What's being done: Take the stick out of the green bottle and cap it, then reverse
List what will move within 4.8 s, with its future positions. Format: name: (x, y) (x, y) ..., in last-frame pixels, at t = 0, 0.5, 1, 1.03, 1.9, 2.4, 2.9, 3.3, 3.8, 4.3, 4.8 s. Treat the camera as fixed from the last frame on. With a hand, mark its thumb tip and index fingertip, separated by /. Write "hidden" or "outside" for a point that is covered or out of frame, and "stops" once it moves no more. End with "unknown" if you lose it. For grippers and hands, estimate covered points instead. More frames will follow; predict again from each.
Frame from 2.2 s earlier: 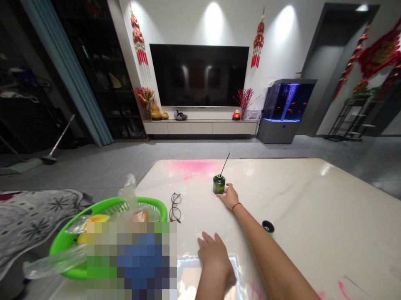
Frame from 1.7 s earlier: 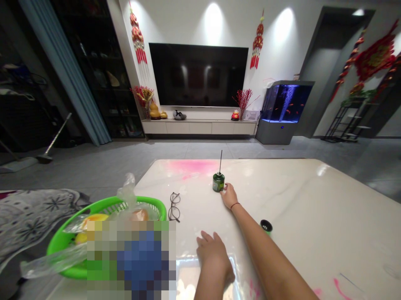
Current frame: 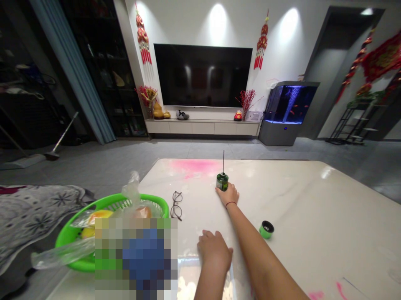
left hand: (230, 250)/(216, 235) (230, 249)/(216, 237) (229, 248)/(216, 237) (229, 248)/(216, 237) (230, 247)/(216, 237) (229, 247)/(216, 236) (229, 247)/(216, 237) (229, 247)/(216, 237) (229, 247)/(216, 237) (226, 242)/(215, 233) (220, 231)/(214, 202)
right hand: (217, 188)/(225, 183) (220, 188)/(228, 182) (223, 188)/(230, 181) (223, 188)/(230, 181) (220, 188)/(230, 181) (217, 187)/(226, 186) (218, 188)/(225, 185) (218, 187)/(226, 185) (219, 195)/(227, 187) (234, 220)/(231, 211) (245, 219)/(239, 194)

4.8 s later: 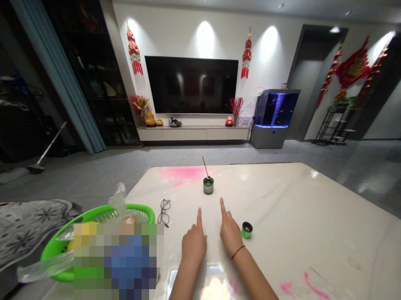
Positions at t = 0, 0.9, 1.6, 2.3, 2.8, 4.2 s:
green glass bottle: (208, 186) (208, 186) (208, 186) (207, 188) (206, 190) (209, 227)
thin black stick: (206, 167) (206, 167) (205, 168) (205, 169) (204, 170) (223, 194)
left hand: (203, 236)/(199, 209) (206, 223)/(209, 221) (205, 224)/(205, 226) (206, 222)/(208, 225) (207, 222)/(208, 225) (213, 237)/(205, 226)
right hand: (228, 223)/(222, 200) (229, 210)/(225, 207) (206, 179)/(207, 177) (206, 178)/(206, 177) (206, 180)/(205, 180) (217, 204)/(216, 203)

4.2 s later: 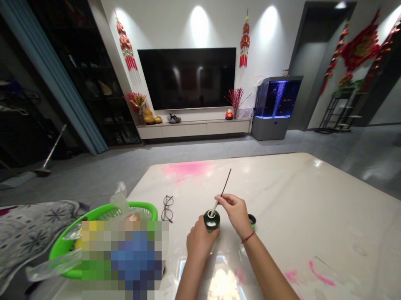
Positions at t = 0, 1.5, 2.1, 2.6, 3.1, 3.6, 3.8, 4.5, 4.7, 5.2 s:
thin black stick: (224, 188) (239, 227) stops
shiny green bottle cap: (252, 221) (242, 208) (217, 202) (211, 211) (212, 212) (212, 212) (212, 212) (212, 213) (212, 213) (211, 210)
left hand: (217, 230)/(208, 220) (215, 233)/(208, 220) (216, 233)/(208, 220) (217, 232)/(208, 221) (216, 232)/(208, 220) (216, 232)/(209, 221) (217, 232)/(209, 221) (209, 240)/(203, 228) (208, 238)/(205, 229) (207, 228)/(206, 222)
right hand: (218, 198)/(217, 198) (241, 207)/(244, 206) (217, 210)/(223, 198) (213, 222)/(210, 206) (242, 190)/(229, 205) (216, 221)/(212, 203) (216, 223)/(210, 209) (214, 234)/(211, 213) (213, 234)/(210, 213) (212, 231)/(211, 211)

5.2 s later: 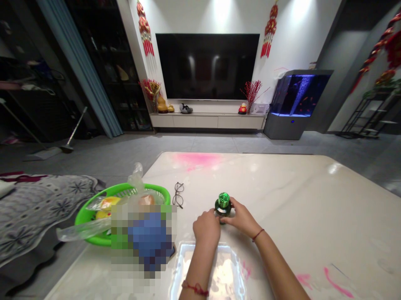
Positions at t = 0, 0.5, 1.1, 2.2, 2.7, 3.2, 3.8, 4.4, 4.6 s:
green glass bottle: (222, 209) (222, 205) (225, 198) hidden (223, 194) stops
thin black stick: (256, 220) (256, 220) (256, 220) (256, 220) (247, 207) (241, 198) (248, 201) stops
shiny green bottle cap: (224, 200) (223, 195) (227, 187) hidden (224, 182) stops
left hand: (217, 217)/(215, 211) (214, 210)/(217, 198) (211, 219)/(212, 214) (220, 216)/(217, 215) (223, 218)/(217, 215) (223, 218)/(217, 215) (224, 209)/(221, 218) (213, 193)/(211, 219) (213, 194)/(222, 229)
right hand: (222, 220)/(221, 201) (222, 216)/(223, 197) (225, 209)/(227, 197) unknown

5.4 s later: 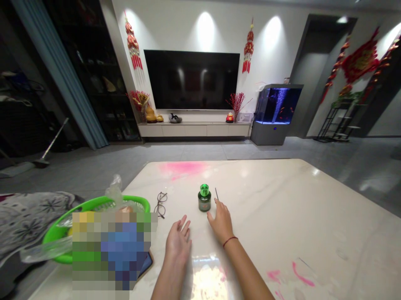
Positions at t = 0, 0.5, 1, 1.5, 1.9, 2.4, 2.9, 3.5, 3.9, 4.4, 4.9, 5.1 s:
green glass bottle: (204, 202) (205, 201) (203, 203) (205, 208) (206, 213) (209, 220) (208, 221) (206, 227) (207, 232) stops
shiny green bottle cap: (204, 190) (205, 190) (204, 191) (205, 195) (207, 200) (210, 206) (209, 207) (206, 213) (207, 217) stops
left hand: (181, 221)/(188, 214) (187, 201)/(196, 198) (188, 200)/(198, 197) (191, 206)/(198, 204) (187, 209)/(194, 209) (200, 224)/(197, 218) (199, 208)/(204, 205) (200, 222)/(202, 215) (210, 237)/(204, 219) (210, 238)/(207, 219) stops
right hand: (211, 212)/(213, 199) (204, 207)/(212, 193) (208, 210)/(208, 196) (211, 214)/(209, 204) (213, 218)/(212, 208) (216, 226)/(215, 216) (214, 225)/(218, 210) (213, 226)/(209, 216) (217, 225)/(213, 217) (209, 222)/(210, 212) (204, 225)/(206, 212) (204, 225)/(206, 212)

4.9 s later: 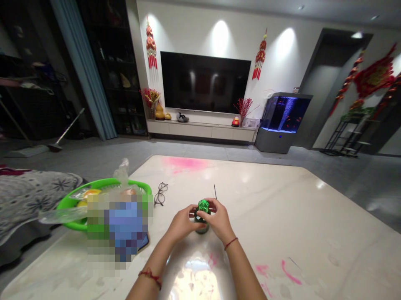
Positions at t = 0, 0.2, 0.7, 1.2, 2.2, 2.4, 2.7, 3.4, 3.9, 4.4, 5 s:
left hand: (205, 227)/(203, 210) (205, 226)/(204, 209) (206, 226)/(204, 209) (206, 227)/(204, 209) (206, 227)/(203, 209) (206, 227)/(203, 209) (207, 226)/(203, 210) (207, 226)/(204, 209) (202, 218)/(204, 209) (203, 216)/(206, 207) (203, 214)/(204, 206)
right hand: (199, 213)/(203, 202) (200, 212)/(202, 202) (202, 213)/(205, 198) (206, 213)/(209, 205) (201, 213)/(205, 200) (204, 214)/(209, 201) (206, 213)/(207, 202) (199, 217)/(203, 198) (202, 214)/(207, 199) (206, 215)/(210, 198) (199, 213)/(205, 196)

